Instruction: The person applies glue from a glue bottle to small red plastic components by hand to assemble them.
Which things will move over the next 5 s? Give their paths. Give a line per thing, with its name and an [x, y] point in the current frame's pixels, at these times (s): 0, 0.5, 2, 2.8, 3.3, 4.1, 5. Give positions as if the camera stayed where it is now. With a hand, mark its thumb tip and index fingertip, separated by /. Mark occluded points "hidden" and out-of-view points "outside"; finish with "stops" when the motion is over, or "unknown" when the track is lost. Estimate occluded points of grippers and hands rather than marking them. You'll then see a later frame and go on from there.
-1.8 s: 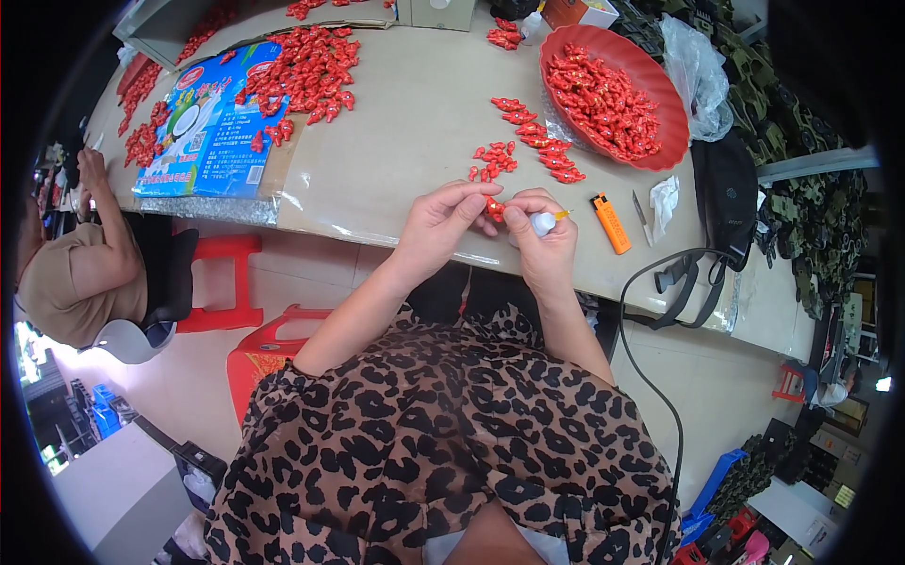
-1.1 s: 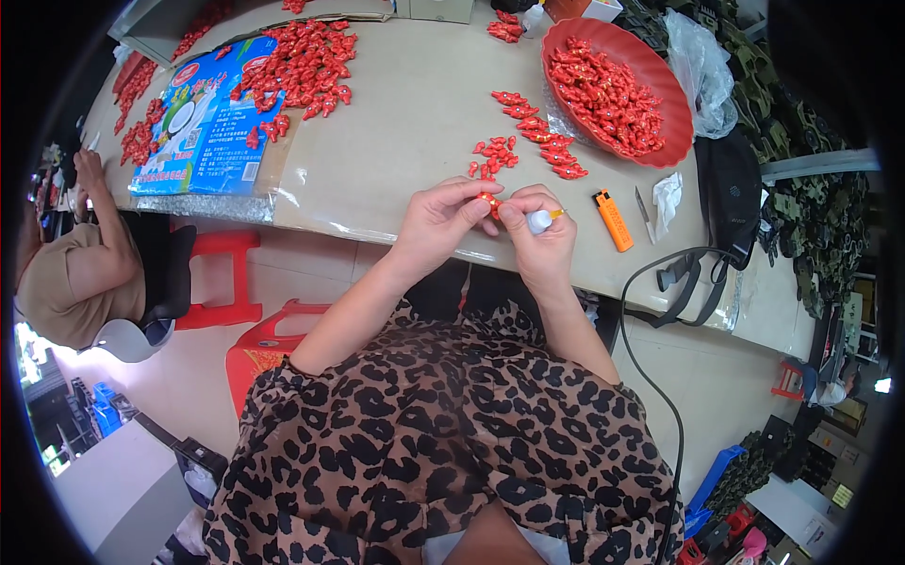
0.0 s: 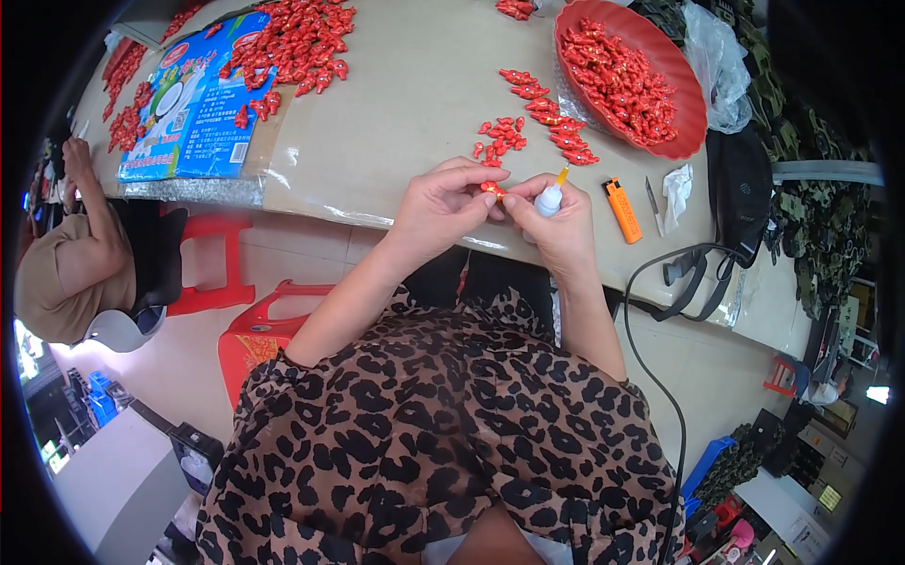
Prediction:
white glue bottle with yellow nozzle: [549, 201] hidden [551, 185] [544, 187] [548, 186] [572, 215] [588, 217]
red plastic figure with gold marks: [492, 189] [490, 188] [494, 177] [490, 179] [492, 179] [498, 171] hidden
left hand: [494, 199]/[509, 177] [493, 195]/[509, 174] [498, 187]/[508, 166] [499, 194]/[509, 174] [496, 194]/[509, 166] [495, 184]/[502, 150] [437, 30]/[443, 23]

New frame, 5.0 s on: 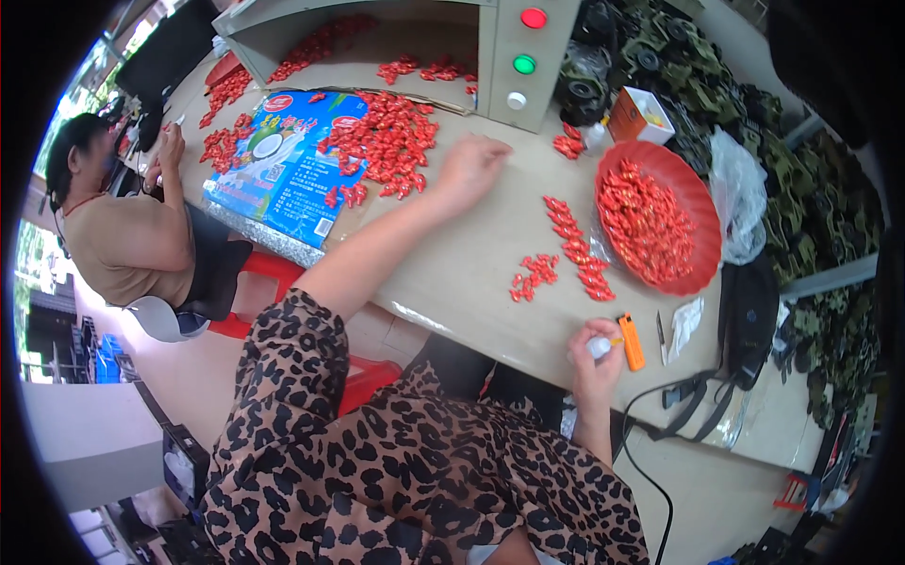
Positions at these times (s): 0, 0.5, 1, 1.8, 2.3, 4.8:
white glue bottle with yellow nozzle: [600, 346] [593, 345] [599, 331] [604, 301] [589, 322] [575, 330]
red plastic figure body: hidden hidden [441, 128] [524, 285] [523, 289] [520, 290]
left hand: [502, 159]/[508, 154] [472, 82]/[473, 79] [437, 116]/[453, 128] [530, 298]/[528, 276] [525, 301]/[522, 283] [524, 303]/[520, 285]
right hand: [574, 346]/[587, 329] [589, 347]/[605, 331] [605, 334]/[612, 307] [606, 310]/[614, 293] [578, 324]/[595, 314] [557, 332]/[581, 322]

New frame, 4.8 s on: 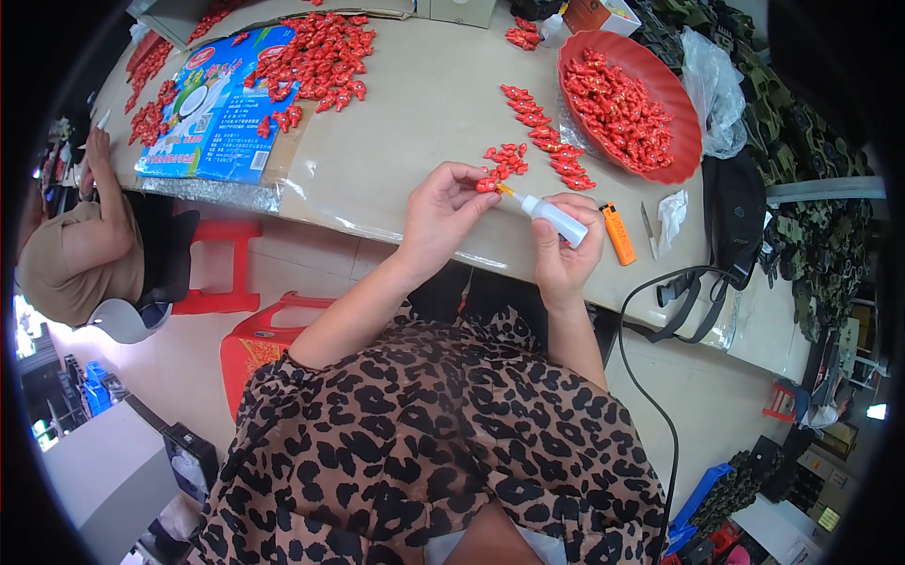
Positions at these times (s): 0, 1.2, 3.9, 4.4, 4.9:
white glue bottle with yellow nozzle: [557, 220] [577, 198] [554, 210] stops
red plastic figure body: [486, 185] [479, 176] hidden [468, 195] [468, 194]
left hand: [494, 198]/[486, 179] [467, 171]/[484, 167] unknown
right hand: [537, 224]/[562, 211] [591, 196]/[580, 188] [537, 212]/[556, 201] stops

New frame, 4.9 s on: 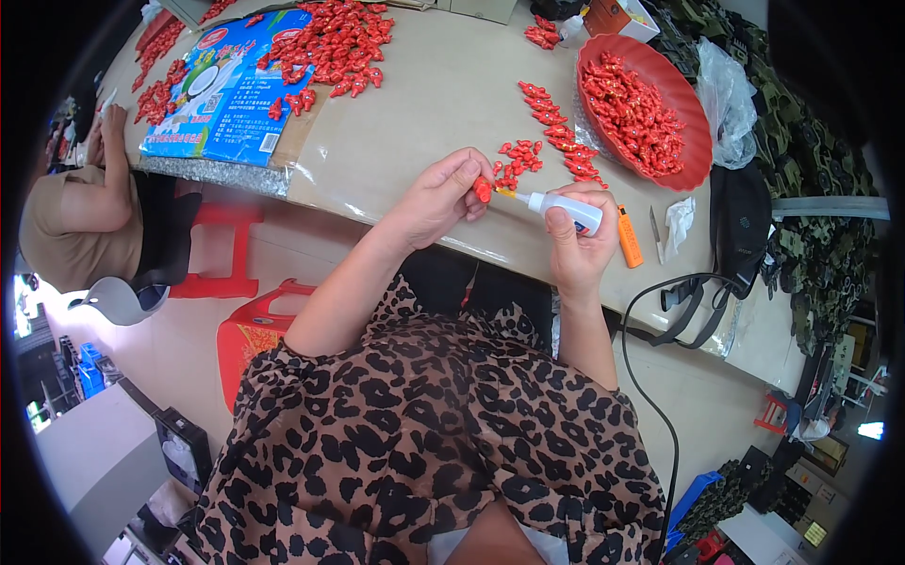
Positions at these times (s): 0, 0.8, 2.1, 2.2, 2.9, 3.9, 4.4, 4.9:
left hand: [477, 163]/[491, 182] [475, 163]/[490, 177] [487, 181]/[491, 173] [486, 181]/[491, 173] [487, 178]/[493, 162] [493, 198]/[488, 162] stops

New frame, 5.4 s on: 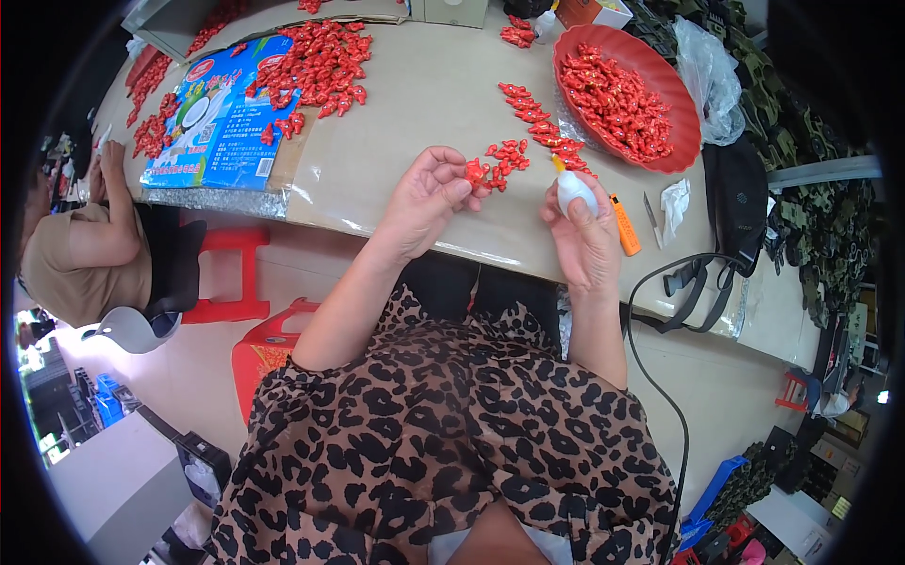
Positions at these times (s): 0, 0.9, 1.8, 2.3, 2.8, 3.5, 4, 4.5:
white glue bottle with yellow nozzle: [575, 194] [506, 193] [574, 211] [577, 223] [586, 220] [570, 235] [564, 242] [560, 240]
red plastic figure body: [474, 174] [425, 157] [484, 184] [477, 186] [481, 189] [507, 215] stops
tiny red plastic piece: hidden hidden [547, 194] [524, 232] [550, 203] [524, 216] [518, 227] [516, 226]
left hand: [469, 184]/[468, 161] [404, 154]/[419, 147] [471, 189]/[477, 179] [463, 188]/[471, 180] [466, 190]/[476, 182] [494, 207]/[506, 204] [497, 214]/[508, 212] [498, 216]/[509, 214]
right hand: [582, 201]/[575, 171] [491, 196]/[495, 185] [562, 212]/[567, 203] [553, 216]/[560, 211] [555, 211]/[555, 201] [533, 225]/[536, 223] [527, 232]/[534, 229] [526, 230]/[533, 229]

